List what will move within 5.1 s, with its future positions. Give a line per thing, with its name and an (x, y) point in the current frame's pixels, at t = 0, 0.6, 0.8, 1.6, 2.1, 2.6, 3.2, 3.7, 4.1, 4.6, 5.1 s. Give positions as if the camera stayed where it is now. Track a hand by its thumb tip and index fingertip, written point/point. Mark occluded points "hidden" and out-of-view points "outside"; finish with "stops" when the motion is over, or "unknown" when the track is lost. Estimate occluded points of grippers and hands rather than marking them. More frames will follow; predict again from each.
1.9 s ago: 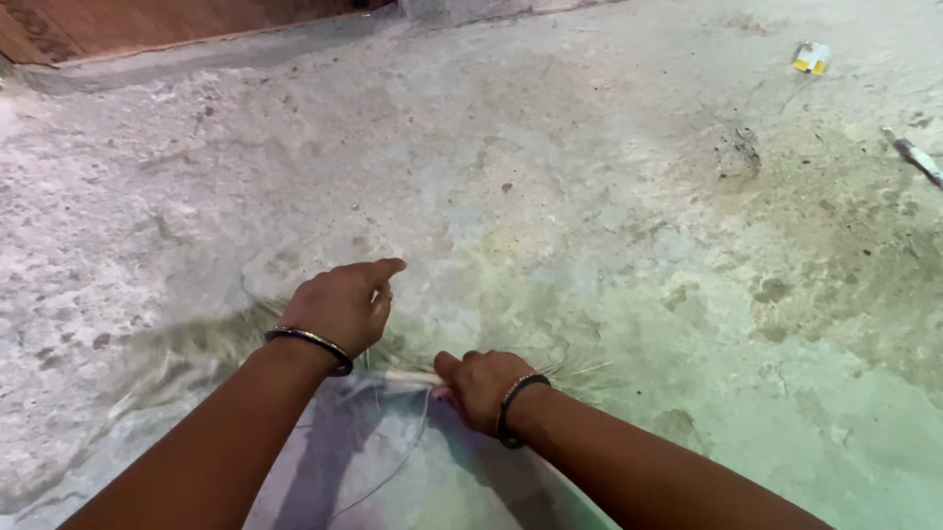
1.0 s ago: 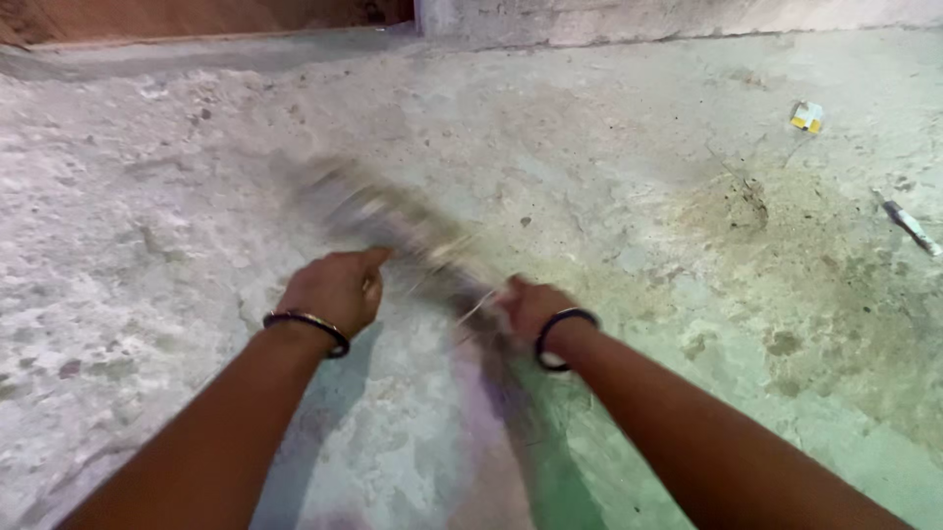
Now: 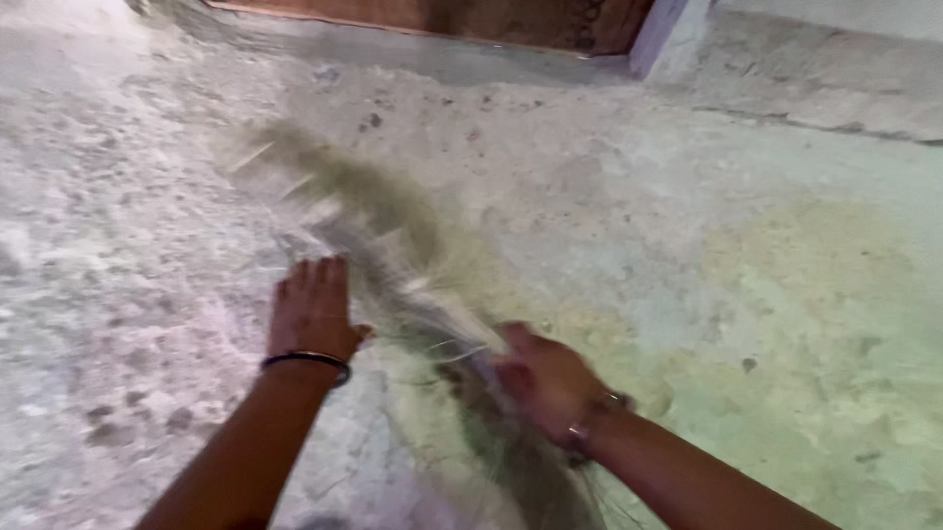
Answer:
dried palm-leaf hand broom: (395, 272) (581, 200) (475, 217) (752, 271) (746, 341) (827, 465) outside outside outside outside outside
left hand: (365, 332)/(333, 264) (359, 293)/(382, 238) (347, 305)/(369, 249) (547, 356)/(563, 283) (642, 399)/(645, 380) (759, 459)/(775, 429) (912, 517)/(937, 489) outside outside outside outside
right hand: (501, 362)/(502, 351) (567, 300)/(576, 287) (530, 292)/(535, 264) (791, 348)/(783, 355) (879, 490)/(870, 491) outside outside outside outside outside outside

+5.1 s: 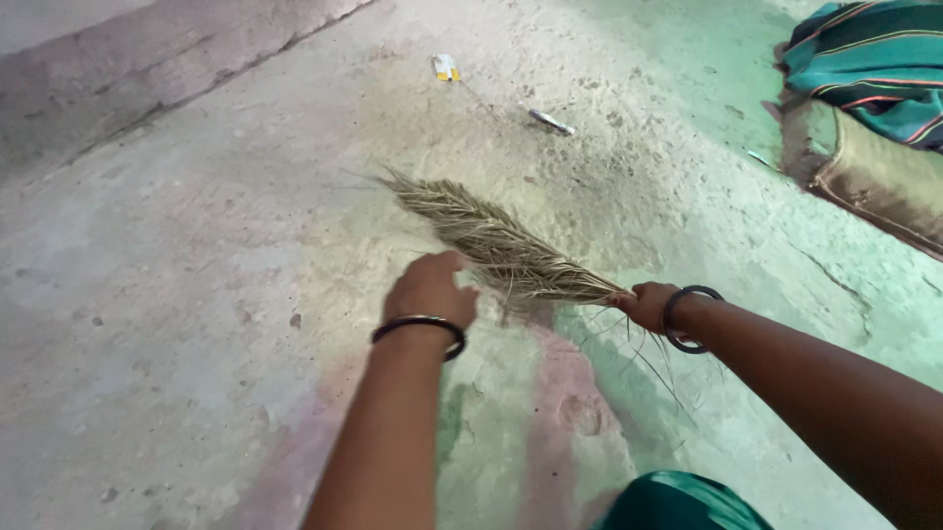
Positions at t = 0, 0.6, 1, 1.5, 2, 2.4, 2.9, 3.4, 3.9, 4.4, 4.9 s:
dried palm-leaf hand broom: (523, 258) (591, 305) (595, 340) (625, 315) (569, 313) (581, 253) (561, 279) (666, 223) (679, 248) (731, 292) (716, 244)
left hand: (473, 293)/(457, 262) (520, 275)/(507, 250) (552, 279)/(540, 253) (538, 290)/(527, 260) (541, 304)/(530, 274) (531, 311)/(522, 284) (534, 297)/(527, 269) (539, 308)/(532, 275) (549, 315)/(541, 282) (535, 315)/(527, 284) (535, 303)/(523, 271)
right hand: (610, 295)/(633, 307) (686, 352)/(698, 347) (701, 383)/(712, 377) (734, 368)/(735, 393) (654, 380)/(648, 343) (637, 318)/(644, 300) (655, 334)/(652, 314) (664, 277)/(675, 285) (655, 284)/(651, 292) (672, 311)/(673, 323) (679, 252)/(670, 266)

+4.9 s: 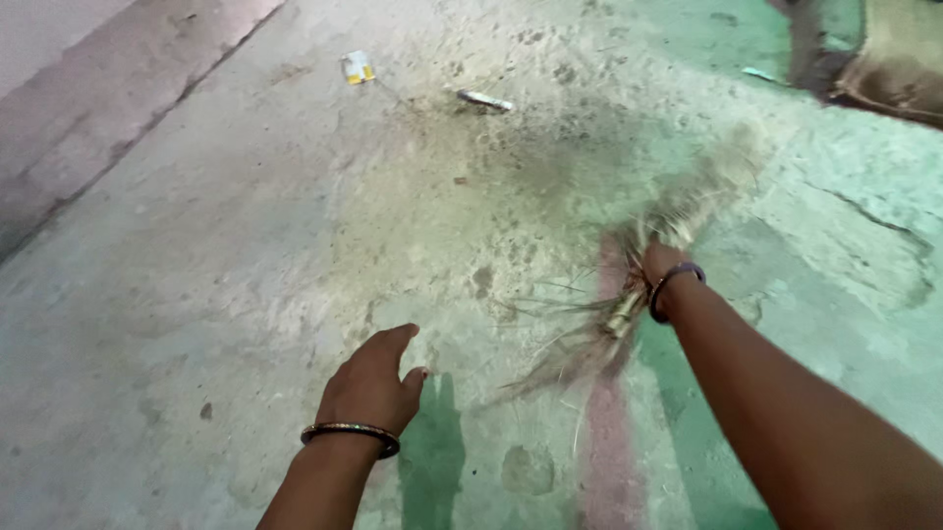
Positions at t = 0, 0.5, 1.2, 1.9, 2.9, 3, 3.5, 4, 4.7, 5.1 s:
dried palm-leaf hand broom: (681, 218) (538, 386) (517, 205) (501, 142) (495, 106) (414, 168) (387, 122) (344, 140) (355, 113) (393, 117)
left hand: (419, 370)/(408, 327) (415, 345)/(394, 310) (422, 203)/(403, 174) (426, 217)/(420, 194) (391, 242)/(386, 219) (379, 245)/(373, 223) (301, 289)/(295, 261) (243, 331)/(235, 307) (260, 306)/(255, 281) (339, 245)/(329, 226)
right hand: (636, 238)/(631, 254) (585, 346)/(539, 348) (577, 202)/(568, 182) (582, 169)/(587, 157) (548, 146)/(560, 135) (510, 190)/(509, 178) (436, 182)/(438, 148) (382, 190)/(386, 161) (368, 174)/(370, 150) (407, 188)/(414, 159)

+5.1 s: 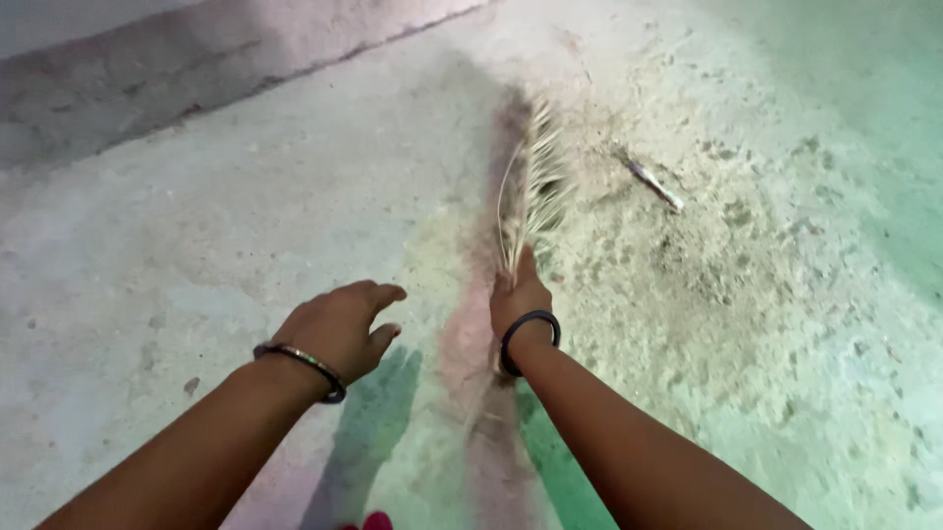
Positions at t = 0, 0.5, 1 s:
dried palm-leaf hand broom: (528, 199) (528, 93) (619, 327)
left hand: (393, 330)/(397, 296) (535, 204)/(500, 145) (562, 307)/(571, 286)
right hand: (501, 280)/(526, 248) (537, 285)/(551, 238) (777, 219)/(768, 212)

